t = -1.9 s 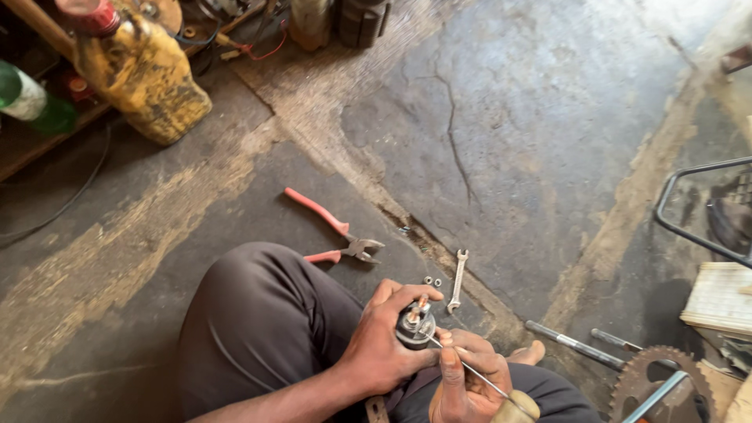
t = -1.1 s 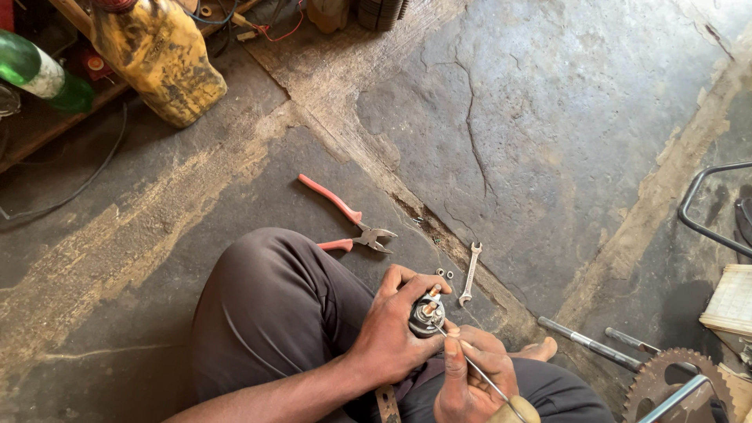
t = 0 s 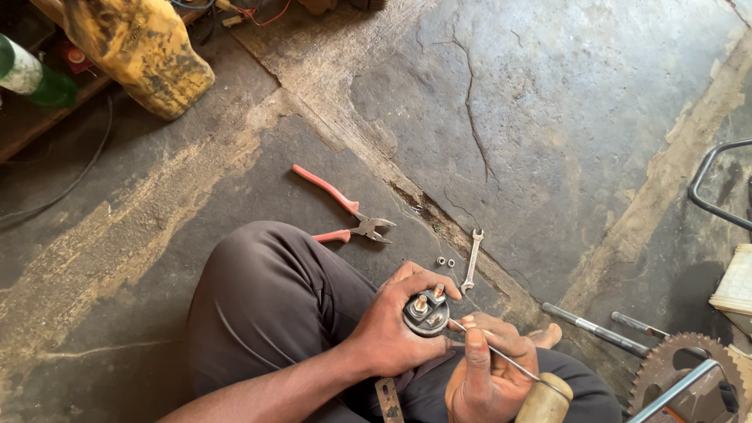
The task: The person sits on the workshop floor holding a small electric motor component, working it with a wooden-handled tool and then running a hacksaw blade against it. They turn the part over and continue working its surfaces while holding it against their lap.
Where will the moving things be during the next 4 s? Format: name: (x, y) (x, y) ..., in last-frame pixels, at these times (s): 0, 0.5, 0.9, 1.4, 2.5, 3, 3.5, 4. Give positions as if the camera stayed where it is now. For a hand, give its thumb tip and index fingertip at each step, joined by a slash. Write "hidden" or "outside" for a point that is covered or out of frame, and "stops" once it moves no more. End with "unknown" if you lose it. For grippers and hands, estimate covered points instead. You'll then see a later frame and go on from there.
black cylindrical starter solenoid: (425, 314) (422, 315) (417, 304) (391, 296) (397, 303) (383, 326) (343, 336) (340, 334)
wooden-handled awl: (538, 390) (539, 378) (543, 372) (420, 343) outside outside outside (697, 404)
smartphone with blue edge: (685, 396) (685, 396) (685, 396) (685, 396) (685, 396) (632, 389) (634, 416) outside
left hand: (446, 341)/(454, 296) (438, 339)/(450, 302) (435, 330)/(444, 290) (409, 311)/(416, 274) (402, 337)/(419, 307) (385, 363)/(404, 332) (353, 354)/(367, 336) (351, 353)/(363, 332)
right hand: (472, 335)/(485, 336) (468, 338)/(479, 337) (475, 330)/(488, 328) (416, 333)/(421, 327) outside/(561, 401) (697, 393)/(663, 382) (709, 408)/(688, 386) (671, 373)/(650, 362)

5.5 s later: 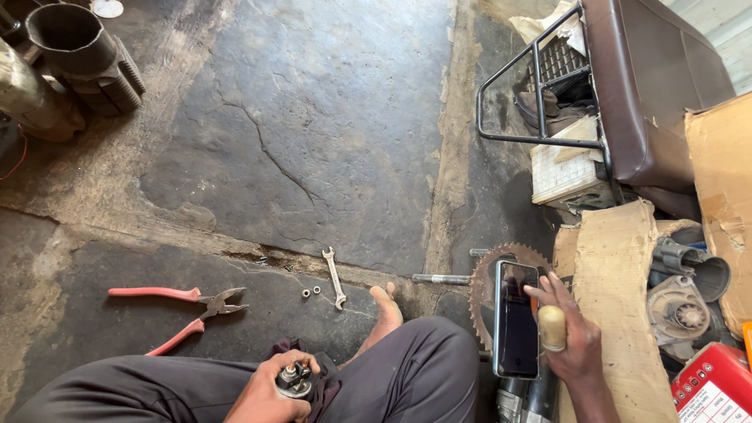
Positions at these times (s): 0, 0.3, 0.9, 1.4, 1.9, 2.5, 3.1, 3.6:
black cylindrical starter solenoid: (294, 381) (295, 382) (295, 364) (292, 348) (310, 357) (316, 362) (314, 355) (318, 355)
wooden-handled awl: (551, 327) (539, 331) (600, 344) (441, 314) (422, 324) (407, 319) (402, 321) (417, 294)
left hand: (302, 410)/(313, 376) (303, 412)/(314, 376) (317, 385)/(312, 337) (317, 351)/(307, 326) (336, 381)/(328, 343) (342, 387)/(331, 348) (344, 369)/(337, 348) (347, 365)/(338, 342)
right hand: (540, 309)/(555, 275) (537, 321)/(552, 284) (589, 321)/(594, 297) (402, 309)/(391, 319) (361, 345)/(360, 337) (353, 343)/(356, 336) (353, 343)/(356, 329) (369, 321)/(373, 308)

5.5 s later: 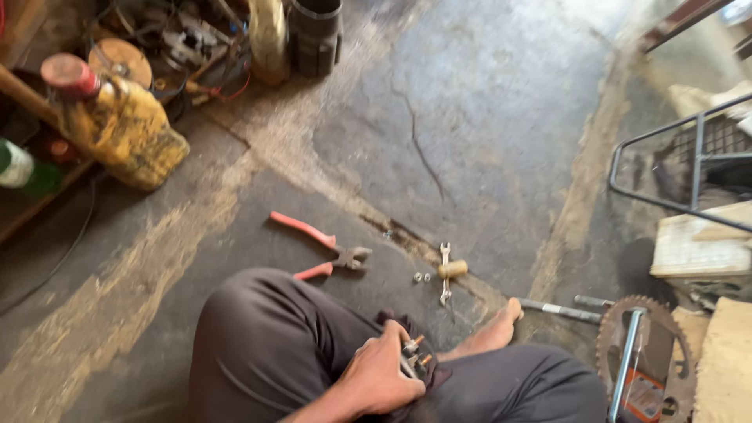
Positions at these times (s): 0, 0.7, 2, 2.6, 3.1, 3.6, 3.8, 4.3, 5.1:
black cylindrical starter solenoid: (410, 360) (415, 385) (408, 382) (416, 380) (418, 384) (417, 384) (418, 381) (413, 382) (409, 377)
rusty hacksaw blade: hidden (433, 387) (422, 386) (433, 384) (435, 388) (436, 393) (444, 392) (430, 367) (457, 386)
left hand: (416, 384)/(401, 338) (421, 410)/(405, 367) (402, 402)/(394, 330) (407, 406)/(402, 323) (408, 409)/(407, 319) (406, 411)/(405, 321) (407, 409)/(408, 329) (403, 409)/(404, 306) (401, 417)/(405, 347)

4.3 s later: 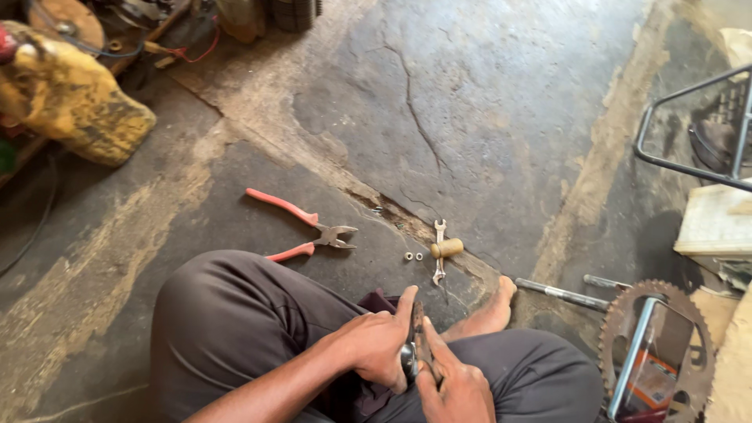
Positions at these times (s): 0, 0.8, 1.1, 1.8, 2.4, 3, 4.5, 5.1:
black cylindrical starter solenoid: (407, 360) (402, 355) (398, 355) (396, 361) (402, 364) (420, 362) (432, 372) (435, 373)
rusty hacksaw blade: (423, 347) (449, 366) (509, 389) outside outside (541, 422) (596, 397) (596, 396)
left hand: (395, 387)/(400, 282) (392, 395)/(399, 324) (387, 389)/(396, 334) (385, 395)/(396, 338) (396, 389)/(404, 343) (430, 407)/(419, 342) (443, 417)/(427, 351) (442, 417)/(428, 354)
right hand: (427, 372)/(431, 322) (453, 378)/(466, 336) (548, 380)/(601, 342) outside (574, 410)/(577, 383) (461, 375)/(467, 362) (458, 368)/(455, 378) (461, 367)/(457, 382)

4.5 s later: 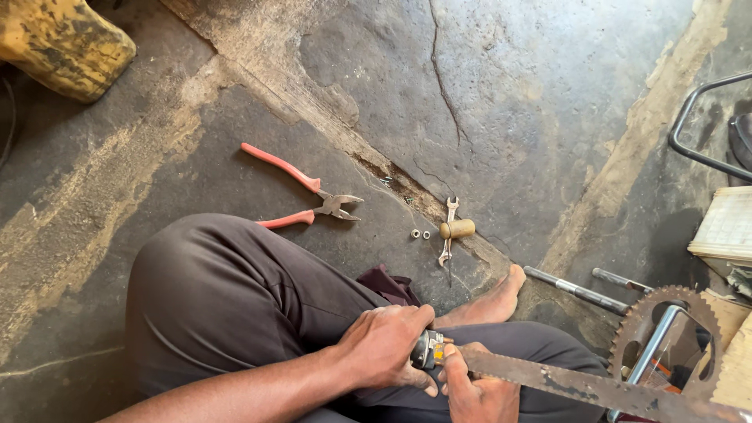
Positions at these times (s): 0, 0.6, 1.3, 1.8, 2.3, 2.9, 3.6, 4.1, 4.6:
rusty hacksaw blade: (587, 389) (588, 388) (576, 393) (577, 387) (577, 385) (585, 392) (580, 394) (566, 390) (565, 387)
right hand: (451, 347)/(446, 356) (454, 346)/(448, 360) (458, 350)/(450, 362) (453, 362)/(444, 346) (452, 359)/(447, 349) (454, 358)/(449, 353) (459, 355)/(450, 348) (457, 356)/(449, 351) (463, 346)/(454, 365)

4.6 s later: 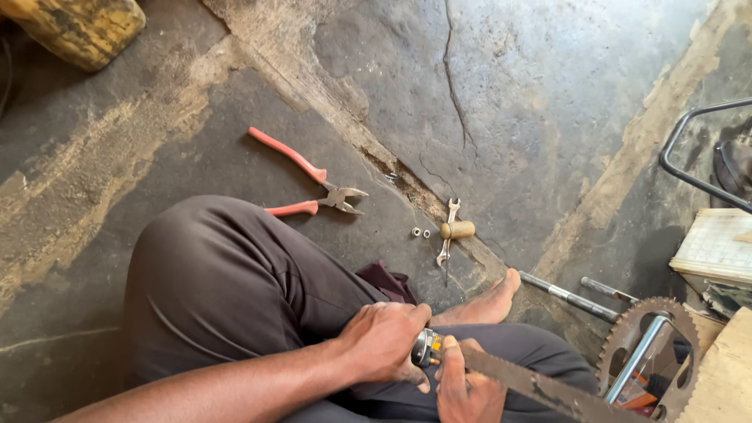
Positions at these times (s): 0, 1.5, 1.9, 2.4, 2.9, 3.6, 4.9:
rusty hacksaw blade: (549, 390) (515, 368) (539, 381) (593, 365) (572, 299) (594, 326) (598, 323)
left hand: (424, 389)/(415, 328) (419, 352)/(413, 318) (416, 374)/(411, 320) (419, 384)/(415, 322) stops
right hand: (452, 346)/(442, 364) (439, 337)/(438, 330) (432, 342)/(435, 340) (439, 340)/(442, 350) (437, 343)/(441, 340) (443, 339)/(457, 337) (447, 334)/(464, 341)

